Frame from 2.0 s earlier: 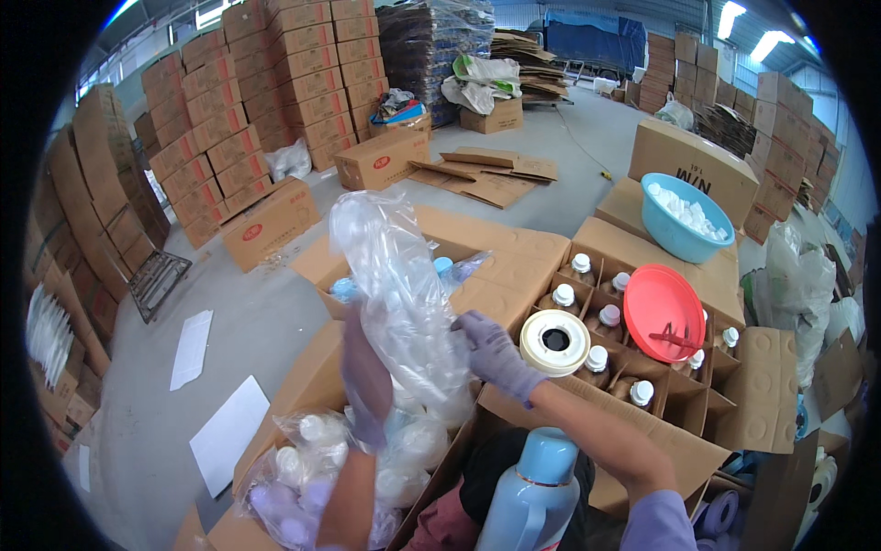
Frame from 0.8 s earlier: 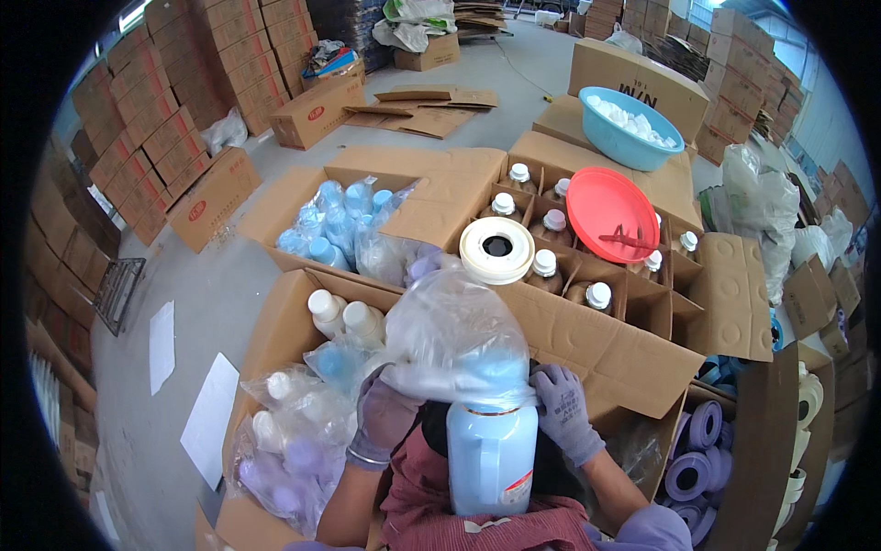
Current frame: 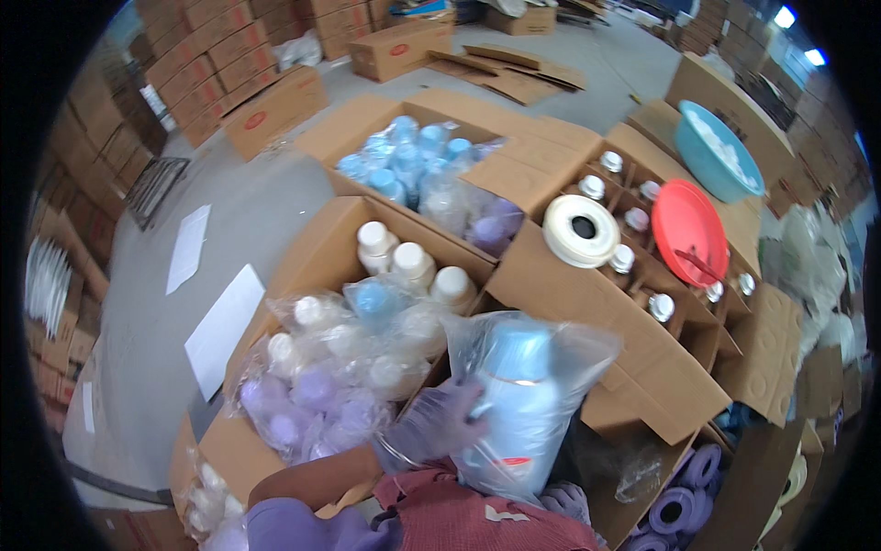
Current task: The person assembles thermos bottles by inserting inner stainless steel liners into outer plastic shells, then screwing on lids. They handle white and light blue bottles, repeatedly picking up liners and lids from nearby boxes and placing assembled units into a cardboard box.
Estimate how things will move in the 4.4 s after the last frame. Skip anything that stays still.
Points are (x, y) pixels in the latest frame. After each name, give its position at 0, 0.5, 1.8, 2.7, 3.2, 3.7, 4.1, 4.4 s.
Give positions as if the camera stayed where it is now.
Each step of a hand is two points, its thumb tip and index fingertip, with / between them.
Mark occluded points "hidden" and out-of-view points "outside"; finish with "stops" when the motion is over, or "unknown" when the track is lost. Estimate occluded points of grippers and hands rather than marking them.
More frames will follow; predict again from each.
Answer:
light blue thermos: (512, 410) (313, 267) (337, 276) stops
clear plastic bag: (520, 393) (318, 269) (341, 271) stops
white thermos shell: (377, 256) hidden (384, 186) (528, 453) (591, 432) (601, 424) (553, 421) (493, 413)
white cup cap: (373, 237) hidden (418, 234) (702, 226) stops
shiny silver liner: (655, 307) (655, 307) (655, 307) (655, 307) (653, 301) (692, 278) (536, 339) (552, 357)
left hand: (481, 420)/(474, 396) (320, 312)/(318, 304) (401, 258)/(399, 252) (505, 380)/(518, 368) (565, 399)/(578, 394) (610, 229)/(647, 255) (516, 349)/(522, 301) (448, 413)/(454, 379)
right hand: (537, 509)/(538, 500) (435, 334)/(431, 316) (456, 323)/(511, 259) (660, 285)/(679, 259) (643, 312)/(645, 281) (696, 323)/(712, 283) (556, 480)/(579, 441) (517, 477)/(552, 410)

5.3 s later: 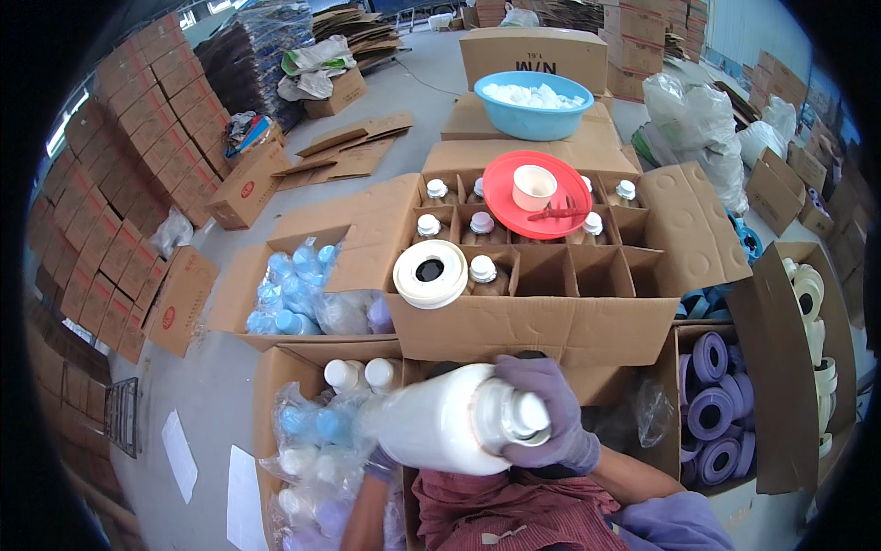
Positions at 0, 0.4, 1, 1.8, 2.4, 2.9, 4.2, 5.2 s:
white thermos shell: (447, 420) (513, 445) (513, 445) (513, 460) (513, 457) (507, 464) (530, 460) (519, 467)
white round thermos base: (429, 274) (429, 274) (493, 314) (513, 414) (516, 409) (502, 424) (531, 453) (518, 463)
left hand: (411, 406)/(411, 394) (492, 344)/(477, 315) (510, 371)/(483, 313) (519, 462)/(515, 415) (498, 385)/(514, 368) (490, 446)/(483, 423) (492, 421)/(498, 407) (493, 405)/(483, 405)
right hand: (498, 446)/(511, 375) (566, 433)/(566, 409) (502, 313)/(480, 306) (518, 390)/(497, 385) (549, 411)/(533, 392) (511, 379)/(496, 405) (530, 418)/(510, 409) (527, 421)/(508, 414)

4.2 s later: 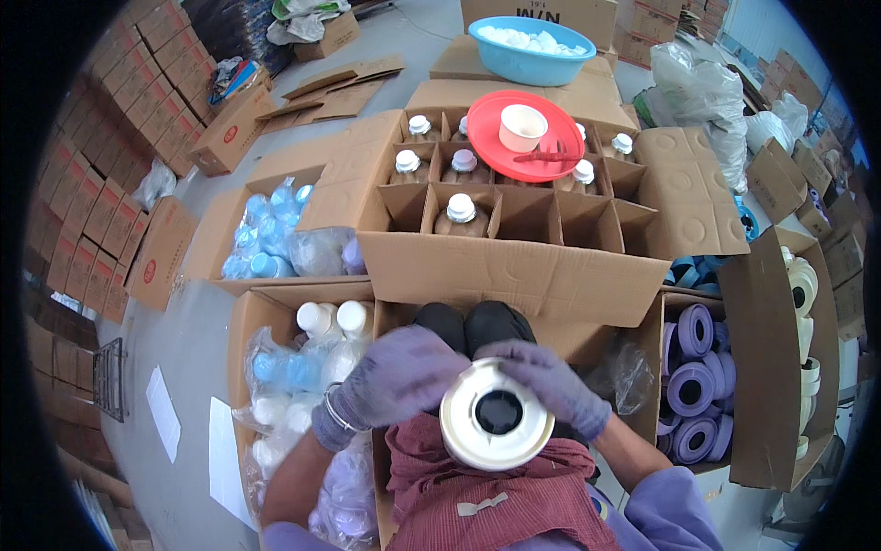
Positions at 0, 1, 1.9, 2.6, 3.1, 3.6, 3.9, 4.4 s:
white thermos shell: (496, 420) (484, 427) (503, 446) (519, 417) (507, 415) (522, 390) (448, 387) (346, 259)
white cup cap: (522, 128) (522, 128) (522, 128) (522, 128) (522, 128) (522, 128) (522, 128) (473, 229)
white round thermos base: (497, 412) (484, 422) (569, 446) (583, 392) (565, 369) (553, 321) (438, 320) (289, 276)
left hand: (453, 375)/(461, 359) (457, 357)/(447, 357) (474, 411)/(474, 407) (474, 380)/(482, 375) (447, 377)/(466, 378) (471, 411)/(456, 374) (395, 377)/(412, 382) (338, 306)/(344, 320)
right hand: (496, 374)/(476, 362) (493, 376)/(473, 367) (565, 452)/(562, 415) (586, 361)/(572, 334) (589, 421)/(540, 325) (522, 314)/(512, 302) (464, 211)/(472, 180) (493, 247)/(472, 193)

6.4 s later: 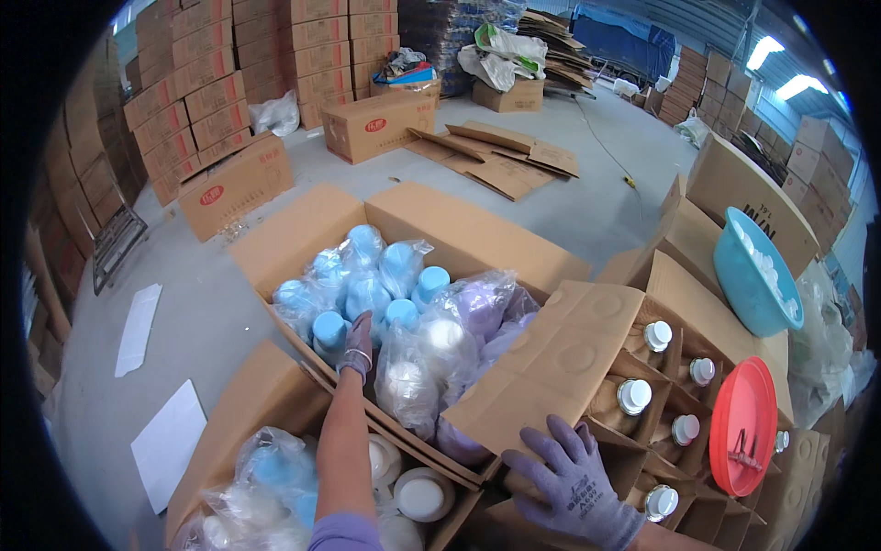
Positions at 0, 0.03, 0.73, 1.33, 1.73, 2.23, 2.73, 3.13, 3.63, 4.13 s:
white thermos shell: hidden hidden hidden hidden outside outside (408, 330) (391, 340) (368, 354) (368, 354)
white cup cap: hidden hidden outside outside outside (242, 501) (413, 300) (404, 313) (391, 332) (375, 355)
clear plastic bag: (366, 296) (376, 297) outside outside outside (361, 547) (408, 322) (391, 334) (366, 352) (366, 352)
light blue thermos shell: hidden hidden hidden hidden hidden hidden hidden hidden (409, 300) (616, 535)
left hand: (370, 321)/(375, 317) (374, 315)/(378, 309) (96, 305)/(210, 126) outside outside outside/(346, 549) (389, 355)/(377, 351) (423, 288)/(411, 284) (425, 314)/(408, 291) outside
right hand: (522, 504)/(514, 455) (525, 502)/(519, 453) (471, 506)/(483, 466) outside outside outside (506, 468)/(505, 432) (508, 474)/(509, 433) (498, 477)/(499, 439) (689, 437)/(650, 398)

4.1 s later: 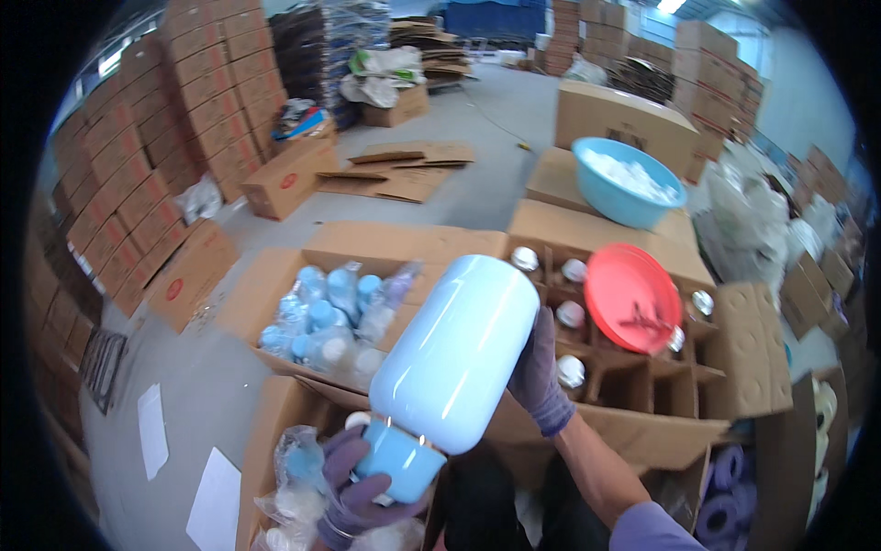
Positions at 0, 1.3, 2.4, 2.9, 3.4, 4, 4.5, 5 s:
light blue thermos shell: (457, 351) outside outside outside (573, 550) (576, 525) (571, 545) outside
light blue cup cap: (396, 463) (647, 322) stops
shiny silver liner: (569, 375) (582, 398) (549, 523) (571, 532) (543, 511) (545, 515) (560, 509) (574, 525)
blue round thermos base: hidden hidden hidden hidden hidden hidden (748, 480) (697, 407)
blue round thermos base: hidden hidden hidden hidden hidden hidden (725, 469) (723, 387)
left hand: (423, 483)/(382, 455) (481, 373)/(530, 359) (500, 540)/(497, 516) (502, 534)/(499, 511) (540, 510)/(523, 499) (553, 516)/(534, 510) (579, 516)/(542, 504) (630, 491)/(641, 442)
right hand: (553, 312)/(520, 298) (597, 450)/(624, 424) outside/(579, 518) outside/(609, 527) (655, 519)/(659, 510) (714, 398)/(722, 392) (761, 492)/(754, 468) (726, 407)/(713, 411)

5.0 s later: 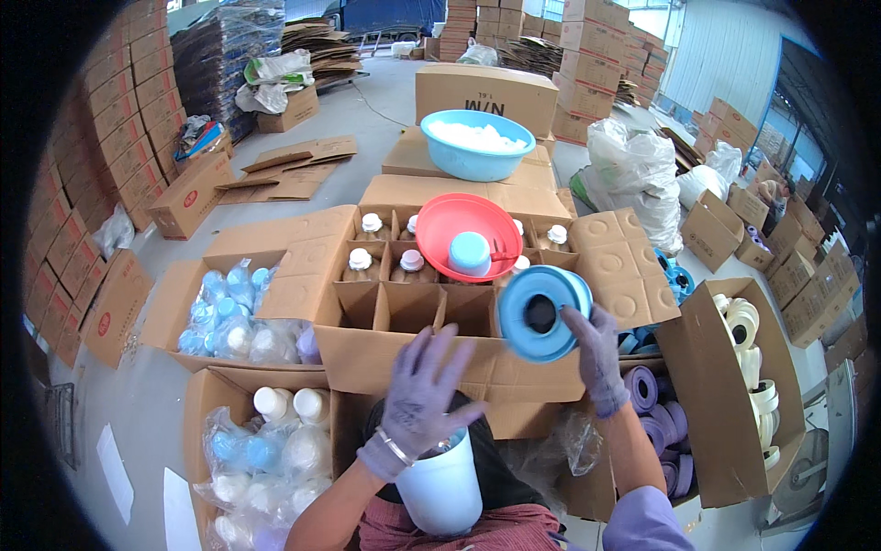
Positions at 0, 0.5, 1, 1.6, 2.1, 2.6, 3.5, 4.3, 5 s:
light blue thermos shell: (439, 482) (439, 482) (439, 482) (438, 483) (440, 488) (493, 509) (481, 503) (489, 464) (476, 437)
blue round thermos base: (538, 315) (427, 346) (428, 353) (430, 439) (435, 438) (576, 507) (549, 492) (553, 437) (545, 429)
left hand: (484, 404)/(470, 350) (432, 405)/(408, 343) (437, 408)/(412, 355) (427, 476)/(425, 433) (407, 425)/(409, 403) (456, 513)/(449, 503) (438, 480)/(444, 480) (441, 460)/(451, 446) (449, 448)/(458, 434)
right hand: (570, 310)/(562, 318) (440, 339)/(426, 340) (435, 377)/(433, 349) (440, 413)/(426, 412) (469, 471)/(450, 440) (555, 471)/(543, 474) (548, 455)/(548, 432) (549, 396)/(530, 401) (543, 386)/(510, 400)

